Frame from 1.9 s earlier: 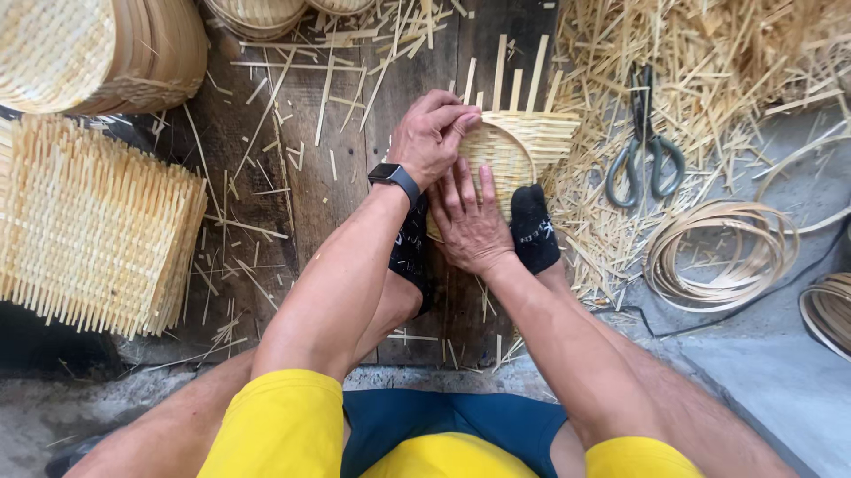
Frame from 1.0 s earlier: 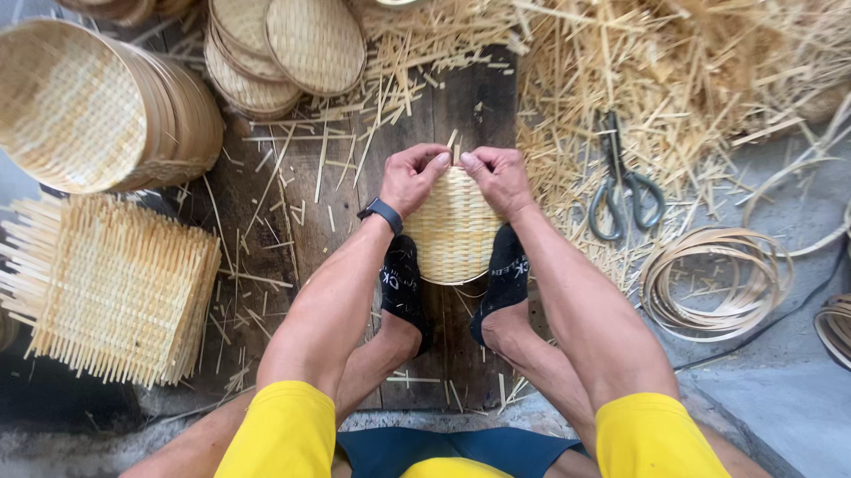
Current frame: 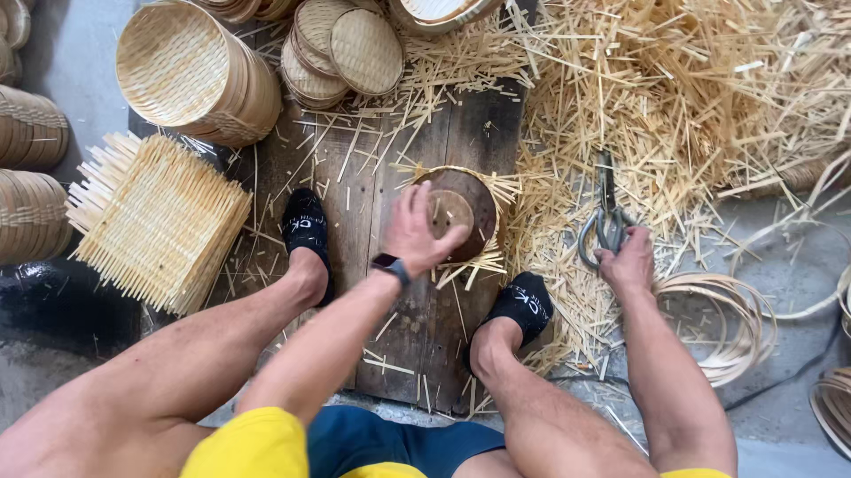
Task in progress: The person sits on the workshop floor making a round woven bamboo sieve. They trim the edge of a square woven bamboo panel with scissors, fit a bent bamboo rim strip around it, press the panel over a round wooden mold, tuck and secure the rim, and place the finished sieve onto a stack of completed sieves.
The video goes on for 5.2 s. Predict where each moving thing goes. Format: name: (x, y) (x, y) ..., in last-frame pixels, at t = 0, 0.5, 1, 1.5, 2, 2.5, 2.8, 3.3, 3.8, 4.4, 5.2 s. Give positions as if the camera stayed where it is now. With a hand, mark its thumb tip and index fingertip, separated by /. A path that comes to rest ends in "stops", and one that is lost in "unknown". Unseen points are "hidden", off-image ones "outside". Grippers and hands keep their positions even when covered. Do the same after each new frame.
round woven bamboo sieve with rim: (465, 239) (471, 236) (461, 236) (455, 234) (448, 222) (450, 223) (451, 227) (456, 227) (451, 222) (450, 217) (452, 231)
large metal scissors: (608, 212) (600, 273) (531, 234) (541, 230) (539, 227) (538, 225) (532, 229) (527, 221) (529, 222) (531, 214) (534, 224)
left hand: (456, 234)/(421, 188) (466, 261)/(481, 195) (479, 254)/(449, 192) (455, 263)/(477, 202) (481, 249)/(441, 186) (466, 257)/(475, 203) (456, 266)/(485, 221) (471, 265)/(473, 203) (469, 259)/(478, 206) (477, 251)/(455, 185) (448, 271)/(482, 221)
right hand: (597, 248)/(627, 232) (571, 283)/(598, 296) (552, 241)/(568, 247) (563, 239)/(571, 240) (556, 239)/(574, 236) (556, 237)/(568, 234) (557, 236)/(564, 235) (553, 235)/(563, 229) (554, 232)/(568, 239) (543, 231)/(564, 224) (554, 237)/(570, 231)

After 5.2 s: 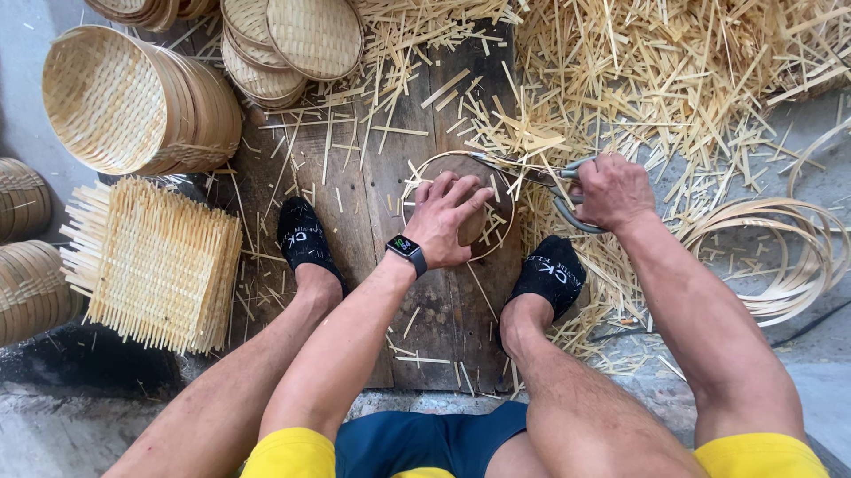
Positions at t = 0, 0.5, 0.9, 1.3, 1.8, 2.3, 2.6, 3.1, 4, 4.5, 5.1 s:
round woven bamboo sieve with rim: (459, 207) (459, 209) (466, 213) (472, 216) (472, 218) (473, 201) (473, 198) (500, 178) (423, 178) (106, 66) (107, 92)
large metal scissors: (548, 178) (576, 144) (627, 137) stops
round wooden mold with knob: (459, 208) (459, 211) (461, 220) (466, 220) (468, 219) (468, 200) (469, 198) (504, 199) (554, 215) (481, 178) (503, 199)
left hand: (463, 250)/(489, 190) (451, 252)/(495, 210) (474, 163)/(466, 157) (487, 164)/(478, 156) (428, 200)/(421, 194) (444, 229)/(445, 228) (444, 231)/(447, 228) (478, 189)/(472, 167) (480, 206)/(474, 182) (171, 126)/(181, 113) (175, 157)/(186, 152)
right hand: (573, 186)/(590, 176) (586, 169)/(605, 181) (521, 202)/(531, 190) (511, 199)/(519, 201) (517, 218)/(517, 219) (512, 230)/(508, 228) (509, 228)/(505, 228) (480, 219)/(510, 199) (580, 239)/(558, 213) (515, 201)/(502, 198) (544, 202)/(533, 219)

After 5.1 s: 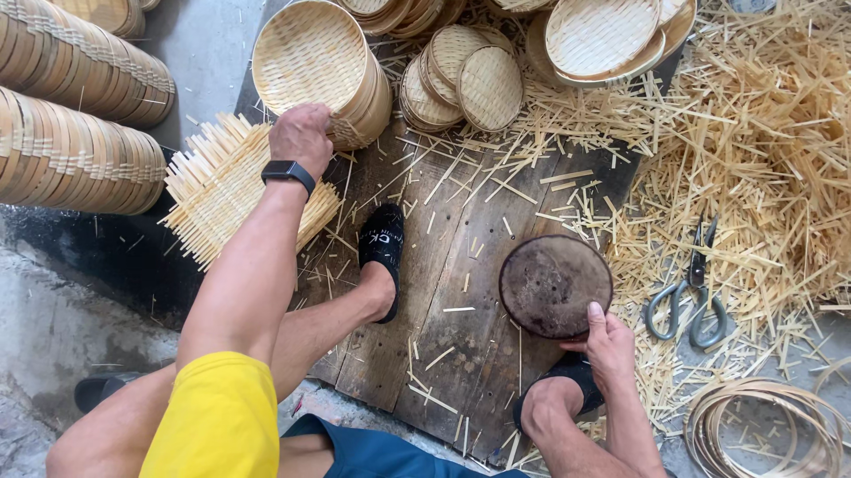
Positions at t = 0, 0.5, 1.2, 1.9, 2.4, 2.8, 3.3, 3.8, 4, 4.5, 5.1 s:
round wooden mold with knob: (555, 287) (542, 260) (539, 259) hidden hidden hidden hidden hidden hidden hidden hidden
square woven bamboo panel: (239, 190) (242, 195) (339, 210) (545, 264) (546, 257) (551, 263) stops
bamboo rim hoop: hidden hidden hidden hidden hidden hidden (699, 422) (749, 445) outside (809, 438) (690, 381)
left hand: (312, 126)/(323, 127) (322, 220)/(271, 168) (369, 201)/(360, 209) (487, 244)/(480, 229) (471, 236)/(449, 204) (455, 205)/(418, 166) (608, 274)/(611, 245) (587, 279)/(585, 258) (621, 295)/(620, 273) (656, 348)/(647, 317) (650, 330)/(670, 343)
right hand: (594, 305)/(575, 316) (569, 291)/(561, 278) (610, 297)/(591, 291) (581, 283)/(587, 277) (739, 388)/(762, 396) (760, 418)/(788, 410) (767, 384)/(755, 366) (834, 437)/(835, 428) outside outside outside

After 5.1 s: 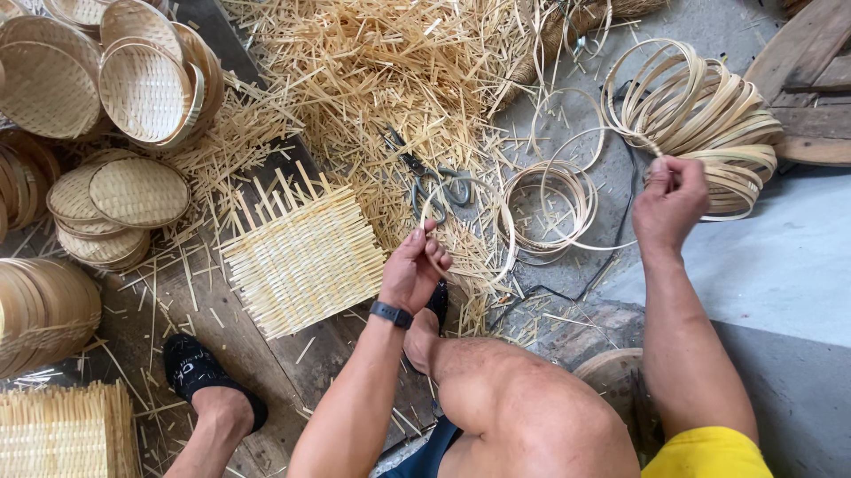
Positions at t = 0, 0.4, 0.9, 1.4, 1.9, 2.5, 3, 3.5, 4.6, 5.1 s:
bamboo rim hoop: (468, 231) (487, 260) (416, 281) (330, 229) (340, 272) (327, 254) (328, 258) (334, 253) (339, 248) (329, 261)
bamboo rim hoop: (596, 190) (568, 130) stops
left hand: (419, 227)/(437, 222) (412, 177)/(417, 215) (288, 169)/(318, 236) (232, 219)/(280, 207) (271, 230)/(269, 254) (270, 263)/(268, 265) (279, 271)/(270, 269) (286, 266)/(278, 263) (308, 218)/(304, 208) (305, 223)/(305, 219)
right hand: (660, 157)/(660, 164) (484, 206)/(482, 193) (344, 224)/(345, 216) (357, 153)/(346, 161) (350, 198)/(377, 220) (369, 223)/(373, 218) (371, 230)/(370, 223) (371, 223)/(375, 214) (352, 305)/(310, 263) (315, 250)/(305, 224)

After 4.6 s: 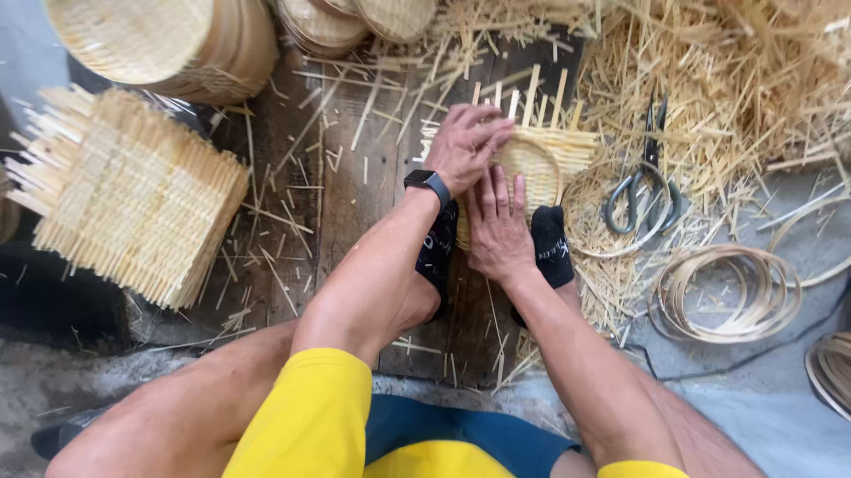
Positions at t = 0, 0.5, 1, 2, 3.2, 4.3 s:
large metal scissors: (649, 165) (649, 165) (649, 165) (649, 165) (590, 212) (571, 190)
round wooden mold with knob: hidden hidden hidden (494, 181) (502, 193) (485, 198)
square woven bamboo panel: (516, 179) (504, 190) (507, 188) (546, 212) (531, 204) (509, 203)
bamboo rim hoop: (511, 183) (498, 192) (492, 194) hidden (501, 193) (485, 198)
left hand: (513, 134)/(513, 119) (501, 135)/(501, 128) (495, 126)/(488, 131) (499, 197)/(475, 145) (513, 231)/(523, 163) (479, 242)/(525, 184)
right hand: (471, 238)/(471, 176) (500, 176)/(513, 142) (533, 127)/(522, 129) (658, 286)/(659, 279) (573, 236)/(614, 222) (584, 192)/(598, 197)

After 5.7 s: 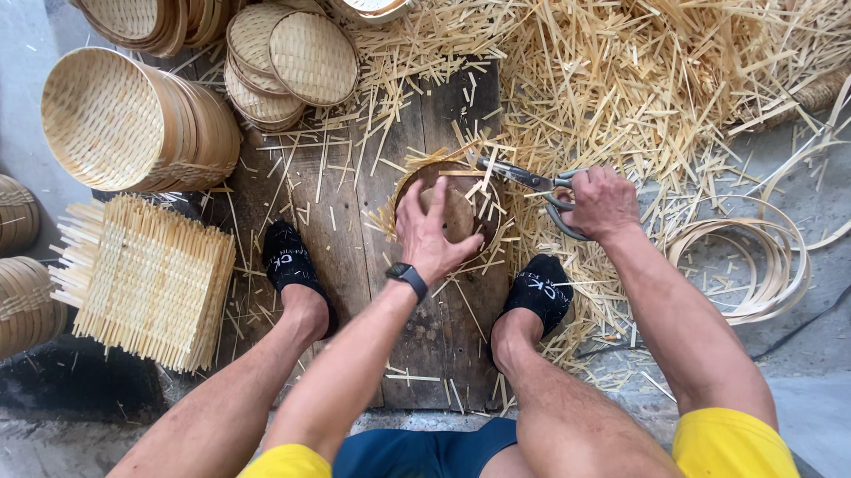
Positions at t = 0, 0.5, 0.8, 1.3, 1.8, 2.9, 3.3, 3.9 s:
large metal scissors: (545, 185) (536, 192) (536, 194) (539, 194) (539, 192) (592, 160) stops
round wooden mold with knob: (447, 212) (451, 214) (453, 219) (447, 215) (452, 218) (463, 230) (481, 228) (483, 226)
square woven bamboo panel: (444, 212) (451, 214) (453, 216) (450, 215) (453, 218) (464, 230) (481, 228) (481, 227)
bamboo rim hoop: (447, 212) (451, 214) (453, 219) (447, 215) (452, 218) (463, 230) (481, 228) (481, 227)
left hand: (474, 247)/(453, 177) (484, 244)/(465, 179) (470, 257)/(483, 198) (479, 249)/(461, 179) (468, 258)/(484, 197) (457, 181)/(438, 166) (472, 168)/(465, 169) (442, 204)/(433, 198)
right hand: (559, 198)/(585, 191) (560, 199)/(577, 193) (563, 199)/(579, 199) (558, 197)/(579, 196) (555, 206)/(579, 194) (540, 213)/(552, 200) (522, 209)/(525, 209) (531, 231)/(530, 230)

